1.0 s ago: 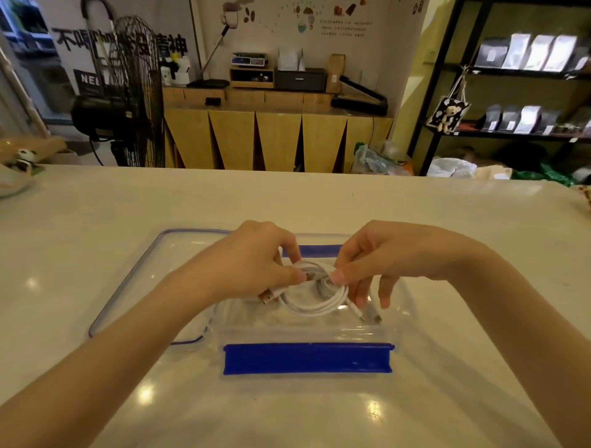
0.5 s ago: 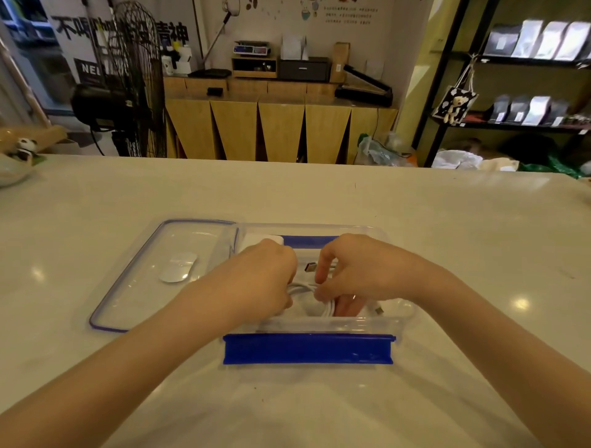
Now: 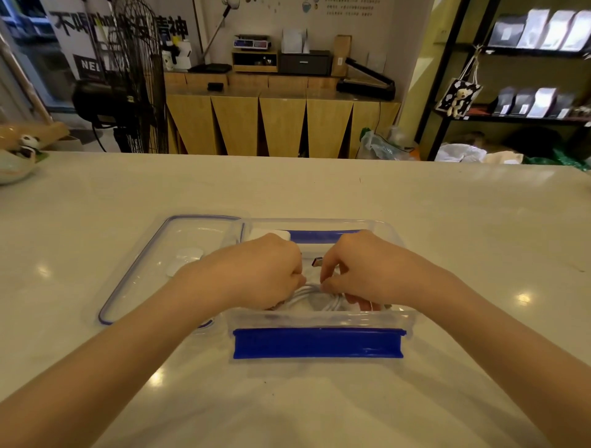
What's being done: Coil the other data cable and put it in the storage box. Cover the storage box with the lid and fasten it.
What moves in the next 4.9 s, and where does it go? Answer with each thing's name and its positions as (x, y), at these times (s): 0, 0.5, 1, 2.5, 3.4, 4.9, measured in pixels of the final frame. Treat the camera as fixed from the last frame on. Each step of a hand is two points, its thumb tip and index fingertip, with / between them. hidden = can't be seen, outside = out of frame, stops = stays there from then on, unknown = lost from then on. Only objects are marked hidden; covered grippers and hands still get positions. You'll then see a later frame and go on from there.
clear plastic lid with blue rim: (173, 263) (173, 263) (173, 263) (293, 174) (321, 266) (318, 266)
left hand: (308, 273)/(291, 293) (292, 189)/(303, 182) (182, 207)/(176, 184) (280, 225)/(297, 167) (316, 334)/(326, 293) (317, 295)/(330, 275)
right hand: (317, 278)/(318, 282) (312, 207)/(290, 179) (235, 193)/(229, 181) (388, 118)/(358, 139) (378, 219)/(372, 208) (356, 272)/(339, 272)

